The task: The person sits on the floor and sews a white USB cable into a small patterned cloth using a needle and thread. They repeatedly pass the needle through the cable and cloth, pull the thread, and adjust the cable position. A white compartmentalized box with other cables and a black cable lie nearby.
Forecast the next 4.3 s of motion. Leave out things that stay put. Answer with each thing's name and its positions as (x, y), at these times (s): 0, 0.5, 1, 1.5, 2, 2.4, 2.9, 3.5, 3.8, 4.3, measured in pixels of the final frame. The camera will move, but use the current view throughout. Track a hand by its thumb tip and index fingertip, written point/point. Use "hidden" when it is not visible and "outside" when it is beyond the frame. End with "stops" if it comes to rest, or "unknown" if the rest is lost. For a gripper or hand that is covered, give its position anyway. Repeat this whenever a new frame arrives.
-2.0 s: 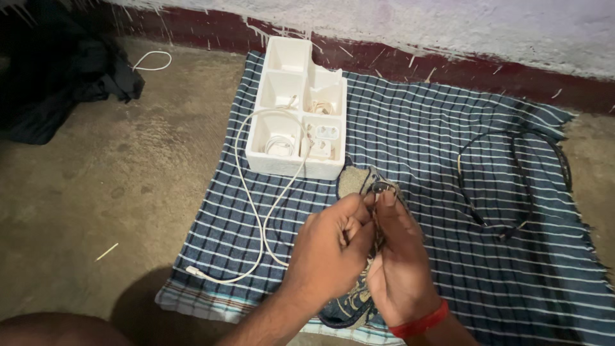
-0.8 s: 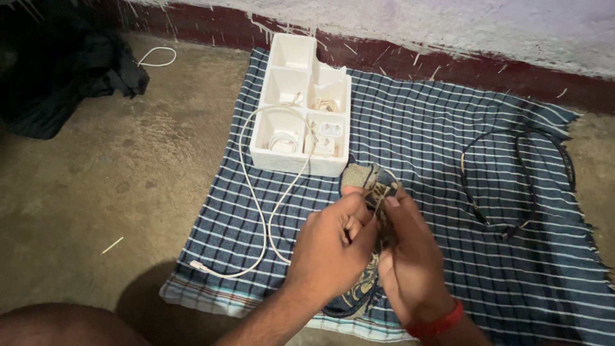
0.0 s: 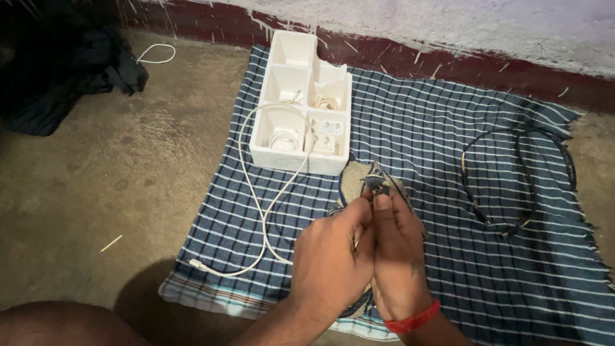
blue and gold patterned cloth: (370, 187) (373, 240) (371, 187) (368, 189) (392, 239) (386, 244) (371, 254) (379, 249) (372, 258) (368, 261)
left hand: (373, 226)/(369, 221) (369, 219)/(363, 227) (371, 226)/(366, 226) (378, 227)/(375, 208) (379, 222)/(366, 230) (380, 214)/(376, 222) (378, 210)/(375, 216) (372, 213)/(373, 206) (370, 210)/(367, 211) (372, 192)/(355, 177)
right hand: (383, 195)/(360, 202) (388, 201)/(360, 190) (383, 195)/(361, 211) (397, 190)/(368, 197) (441, 177)/(402, 180) (426, 180)/(387, 180) (406, 194)/(367, 186) (413, 194)/(386, 190) (391, 204)/(370, 197) (379, 201)/(366, 217)

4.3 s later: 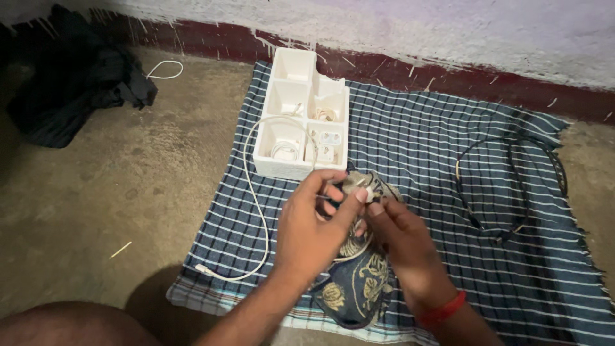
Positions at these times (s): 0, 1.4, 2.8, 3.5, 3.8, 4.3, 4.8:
white USB cable: (245, 163) (324, 165) (279, 153) (318, 199) (368, 164) (379, 193) (320, 254)
blue and gold patterned cloth: (360, 261) (358, 248) (359, 248) (392, 236) (401, 228) (468, 218) (500, 214)
left hand: (362, 195)/(348, 182) (299, 140)/(318, 152) (138, 44)/(180, 59) (363, 194)/(335, 220) (243, 106)/(255, 137) (335, 158)/(337, 180) (374, 266)/(365, 251)
right hand: (371, 204)/(359, 220) (365, 210)/(350, 223) (360, 233)/(355, 211) (400, 200)/(383, 203) (418, 193)/(409, 195) (530, 178)/(568, 156) (349, 240)/(335, 228)

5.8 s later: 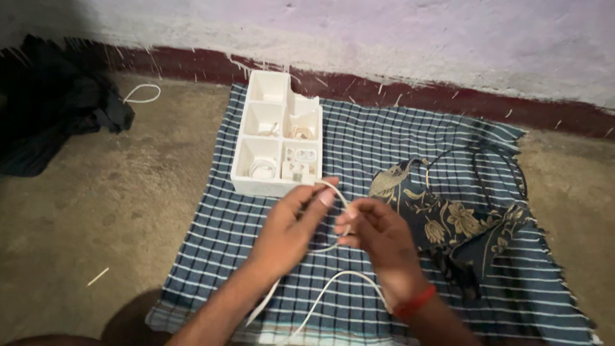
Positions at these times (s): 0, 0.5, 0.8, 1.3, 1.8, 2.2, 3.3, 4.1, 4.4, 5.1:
white USB cable: (344, 234) (304, 326) (179, 303) (180, 304) (185, 300) (179, 303) (181, 302) (177, 303) (178, 305) (183, 303)
blue and gold patterned cloth: (452, 226) (452, 226) (455, 222) (398, 237) (372, 268) (407, 186) (338, 243) (347, 243) (343, 251) (353, 244)
left hand: (330, 199)/(337, 189) (265, 145)/(286, 161) (334, 212)/(342, 219) (341, 234)/(335, 236) (333, 220)/(339, 235) (346, 225)/(353, 235) (345, 231)/(343, 249) (351, 230)/(350, 251) (348, 230)/(347, 251) (341, 223)/(347, 234)
right hand: (352, 215)/(347, 213) (376, 214)/(375, 202) (390, 236)/(398, 220) (382, 279)/(367, 267) (358, 216)/(360, 216) (458, 168)/(462, 179) (362, 226)/(348, 222) (384, 199)/(373, 210) (367, 220)/(356, 225) (372, 210)/(367, 216)

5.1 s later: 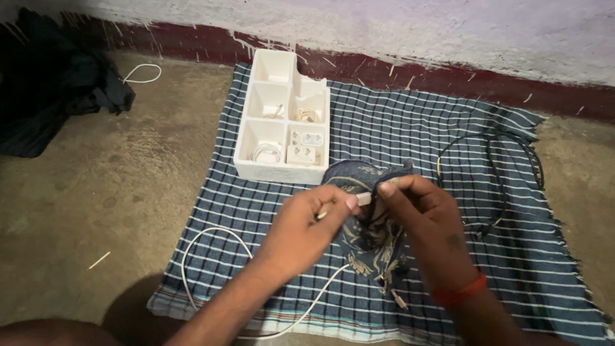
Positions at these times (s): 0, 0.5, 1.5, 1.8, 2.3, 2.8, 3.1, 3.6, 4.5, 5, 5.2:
white USB cable: (184, 283) (188, 276) (195, 258) (200, 258) (198, 257) (197, 261) (204, 267) (225, 254) (219, 297) (271, 274) (279, 285)
blue and gold patterned cloth: (370, 223) (358, 227) (354, 222) (354, 223) (354, 225) (354, 230) (353, 240) (343, 238) (317, 222) (333, 240) (345, 244)
left hand: (351, 203)/(356, 215) (348, 198)/(345, 216) (339, 199)/(338, 207) (337, 200)/(338, 206) (346, 205)/(349, 205) (348, 212)/(344, 201) (349, 221)/(336, 212) (328, 218)/(316, 224) (319, 197)/(307, 198) (338, 206)/(335, 216) (343, 218)/(342, 223)
right hand: (383, 190)/(377, 197) (358, 210)/(362, 213) (364, 196)/(363, 203) (357, 201)/(361, 207) (355, 197)/(367, 209) (357, 197)/(362, 214) (351, 209)/(350, 218) (327, 213)/(325, 216) (321, 190)/(320, 195) (352, 210)/(356, 222) (357, 218)/(359, 227)

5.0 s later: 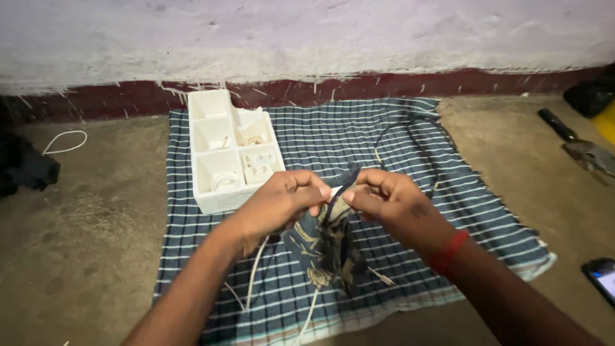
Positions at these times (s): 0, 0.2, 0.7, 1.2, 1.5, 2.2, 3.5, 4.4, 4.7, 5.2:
white USB cable: (250, 288) (261, 303) (254, 320) (253, 311) (253, 310) (252, 311) (262, 305) (265, 308) (270, 298) (297, 291)
blue and gold patterned cloth: (327, 235) (342, 241) (334, 253) (331, 236) (336, 238) (363, 229) (347, 233) (340, 224) (333, 223) (332, 224)
left hand: (330, 192)/(326, 204) (337, 206)/(336, 213) (326, 196)/(327, 203) (333, 179)/(332, 183) (335, 182)/(335, 186) (340, 188)/(342, 195) (340, 196)/(346, 187) (330, 171)/(337, 184) (317, 157)/(330, 164) (282, 122)/(308, 138)
right hand: (348, 196)/(354, 210) (355, 206)/(359, 217) (344, 196)/(341, 194) (351, 176)/(351, 179) (357, 175)/(359, 180) (419, 186)/(414, 187) (351, 214)/(352, 199) (340, 209)/(337, 203) (336, 214)/(339, 208) (340, 219)/(340, 212)

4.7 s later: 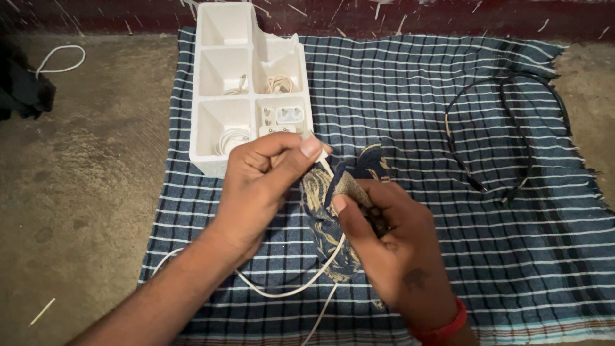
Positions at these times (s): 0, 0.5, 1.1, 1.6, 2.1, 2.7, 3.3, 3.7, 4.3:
white USB cable: (274, 296) (302, 287) (307, 274) (316, 258) (315, 162) (315, 148) (286, 147) (298, 174) (285, 140)
blue and gold patterned cloth: (334, 213) (333, 215) (329, 215) (331, 223) (325, 221) (320, 222) (312, 235) (319, 236) (317, 236)
left hand: (313, 145)/(328, 152) (272, 109)/(302, 125) (293, 121)/(309, 143) (328, 161)/(342, 170) (289, 124)/(304, 130) (284, 117)/(298, 117) (250, 87)/(264, 87) (312, 137)/(322, 104) (252, 95)/(283, 110)
right hand: (337, 204)/(339, 198) (342, 209)/(340, 202) (336, 217)/(333, 212) (341, 212)/(334, 212) (341, 214)/(331, 212) (334, 217)/(326, 230) (324, 235)/(311, 239) (338, 235)/(322, 241) (334, 230)/(324, 230)

